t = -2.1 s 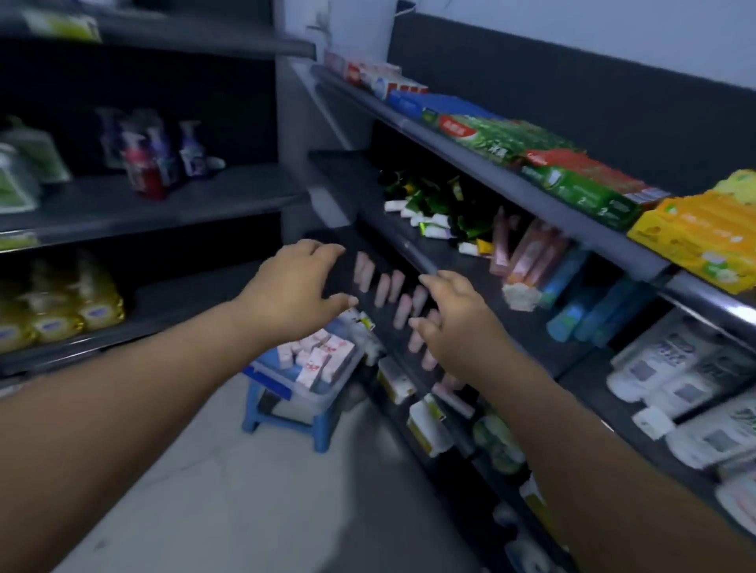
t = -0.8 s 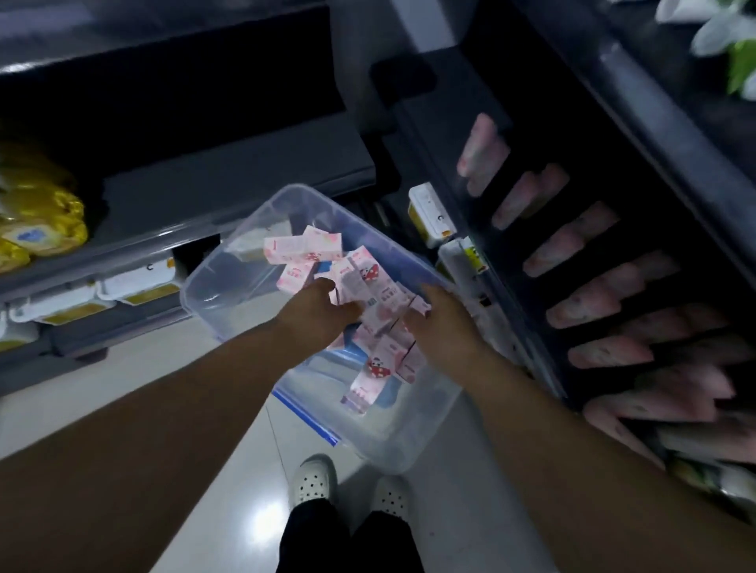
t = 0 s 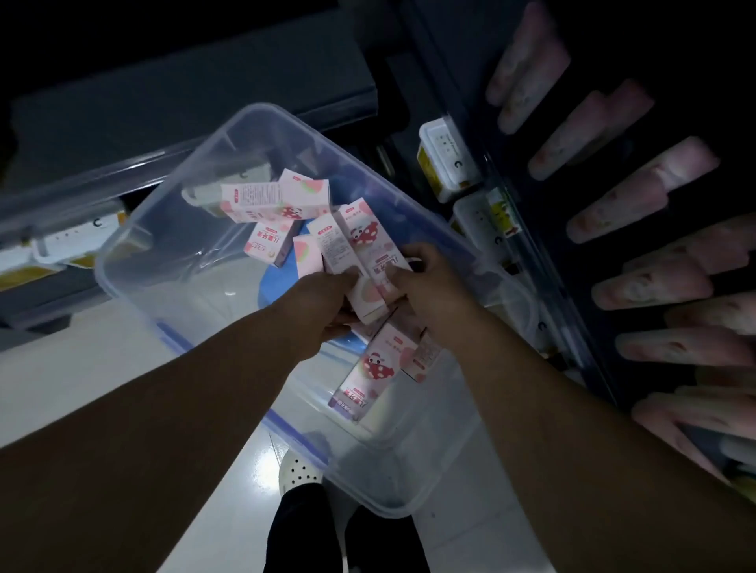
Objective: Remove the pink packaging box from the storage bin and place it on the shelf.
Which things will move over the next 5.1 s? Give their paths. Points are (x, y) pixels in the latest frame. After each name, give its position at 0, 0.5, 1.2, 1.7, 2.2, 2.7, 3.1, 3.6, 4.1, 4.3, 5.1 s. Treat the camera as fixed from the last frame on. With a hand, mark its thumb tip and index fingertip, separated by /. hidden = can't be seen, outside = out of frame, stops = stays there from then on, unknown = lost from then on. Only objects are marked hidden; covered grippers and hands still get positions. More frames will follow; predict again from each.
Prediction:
pink toothpaste box: (347, 267) (252, 234) hidden hidden hidden hidden hidden hidden hidden hidden hidden
pink toothpaste box: (373, 247) (370, 169) hidden hidden hidden hidden hidden hidden hidden hidden hidden
left hand: (356, 275)/(359, 279) (327, 237)/(341, 248) unknown
right hand: (378, 262)/(385, 254) (393, 245)/(405, 199) unknown

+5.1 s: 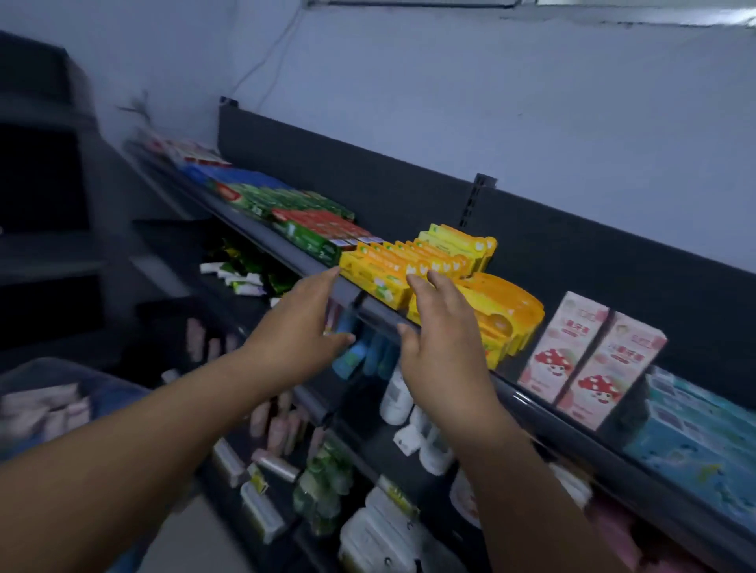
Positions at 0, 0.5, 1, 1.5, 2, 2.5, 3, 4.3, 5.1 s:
pink toothpaste box: (54, 439) (54, 439) (54, 439) (54, 439) (54, 439) (51, 433) (44, 429) (57, 239) (287, 239)
pink toothpaste box: (80, 462) (80, 462) (80, 462) (80, 462) (80, 462) (70, 468) (72, 434) (87, 226) (325, 244)
left hand: (360, 328)/(338, 255) outside outside (2, 376)/(8, 350) (42, 431)/(47, 416) (68, 446)/(66, 435) (30, 432)/(36, 422) (50, 185)/(65, 189) (308, 188)/(316, 188)
right hand: (402, 318)/(410, 266) (88, 334)/(103, 288) (25, 350)/(42, 318) (89, 373)/(93, 364) (90, 427)/(101, 420) (82, 447)/(87, 443) (95, 422)/(98, 417) (93, 259)/(102, 245) (336, 228)/(353, 176)

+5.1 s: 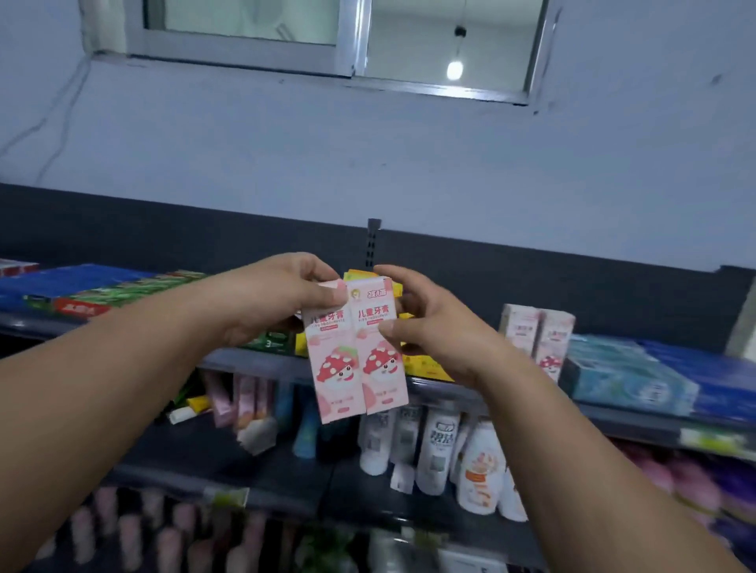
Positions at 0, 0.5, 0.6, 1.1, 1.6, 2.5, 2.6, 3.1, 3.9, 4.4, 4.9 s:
pink toothpaste box: (334, 353) (531, 240) (544, 233) (528, 265) (525, 296) (527, 301) stops
pink toothpaste box: (378, 344) (561, 246) (571, 241) (567, 265) (545, 297) (546, 304) stops
left hand: (345, 297)/(343, 292) (554, 210)/(551, 189) (559, 211)/(562, 187) (532, 251)/(533, 229) (530, 297)/(527, 289) (515, 297)/(516, 316) (514, 298)/(515, 316) (518, 298)/(518, 320) (523, 292)/(520, 320) (518, 276)/(491, 249) (423, 292)/(395, 248)
right hand: (380, 325)/(371, 271) (566, 231)/(570, 192) (579, 226)/(581, 193) (576, 255)/(577, 231) (547, 300)/(539, 287) (545, 299)/(549, 324) (544, 298)/(547, 325) (549, 294)/(546, 330) (551, 289)/(535, 328) (553, 261)/(553, 256) (447, 291)/(447, 255)

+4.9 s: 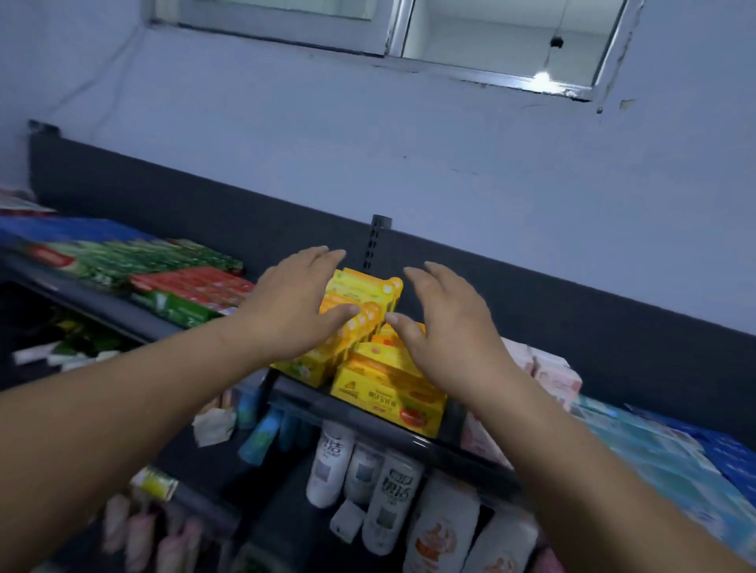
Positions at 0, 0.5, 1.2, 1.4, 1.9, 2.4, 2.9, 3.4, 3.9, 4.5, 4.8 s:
pink toothpaste box: hidden outside outside outside outside outside outside outside outside (188, 218) (388, 220)
pink toothpaste box: hidden outside outside outside outside outside outside outside outside (298, 247) (484, 239)
left hand: (360, 304)/(343, 243) outside outside outside outside outside outside outside outside (169, 191)/(159, 154) (384, 192)/(385, 155)
right hand: (386, 308)/(405, 262) outside outside outside outside outside outside outside outside (311, 271)/(321, 231) (511, 255)/(519, 213)

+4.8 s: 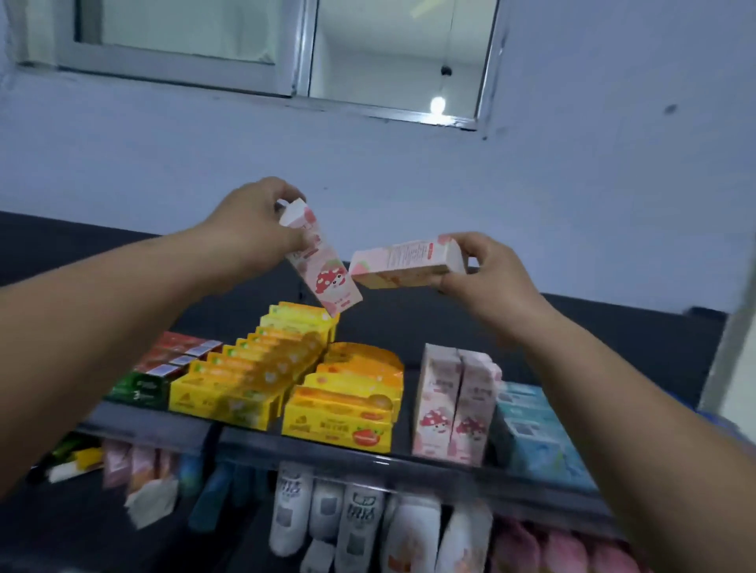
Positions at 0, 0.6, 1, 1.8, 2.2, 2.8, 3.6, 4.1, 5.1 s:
pink toothpaste box: (320, 258) (437, 297) (448, 331) (441, 340) (442, 339) (442, 339) hidden hidden hidden
pink toothpaste box: (408, 263) (487, 296) (480, 332) (465, 348) (467, 347) (467, 347) hidden hidden hidden
left hand: (313, 234)/(309, 201) (429, 271)/(441, 255) (444, 327)/(453, 320) (436, 343)/(445, 346) (437, 342)/(438, 329) (439, 312)/(427, 287) (98, 350)/(96, 296) outside outside
right hand: (431, 275)/(432, 239) (513, 278)/(503, 260) (490, 321)/(486, 306) (477, 347)/(462, 327) (475, 347)/(461, 326) (461, 305)/(453, 287) (134, 357)/(144, 307) outside outside

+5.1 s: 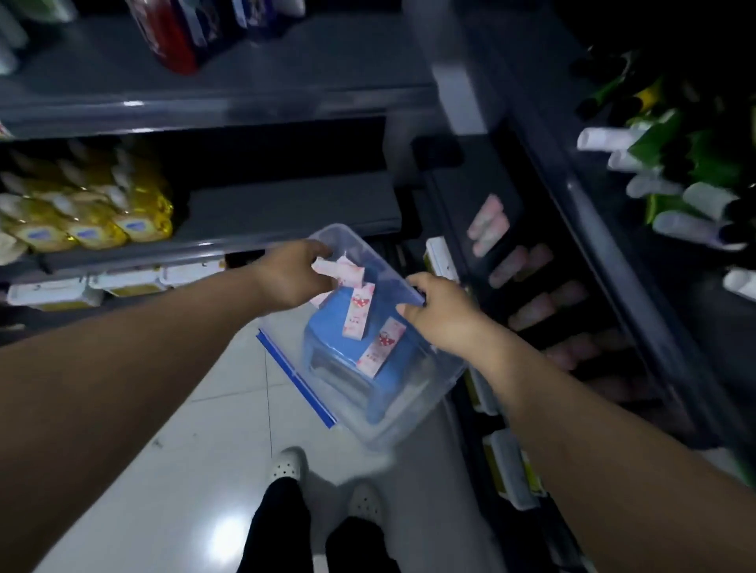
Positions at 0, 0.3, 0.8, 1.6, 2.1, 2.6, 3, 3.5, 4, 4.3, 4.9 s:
pink toothpaste box: (358, 311) (358, 311) (360, 308) (378, 317) (384, 246) (457, 125) outside hidden hidden hidden hidden
pink toothpaste box: (382, 347) (382, 347) (382, 345) (371, 352) (403, 282) (596, 109) hidden hidden hidden hidden hidden
left hand: (338, 279)/(331, 250) (349, 302)/(346, 282) (366, 319)/(350, 314) (368, 329)/(364, 315) (378, 256)/(374, 248) outside unknown
right hand: (398, 301)/(402, 277) (392, 323)/(402, 310) (379, 333)/(392, 337) (373, 331)/(372, 338) (433, 269)/(422, 275) (675, 131)/(607, 128) unknown

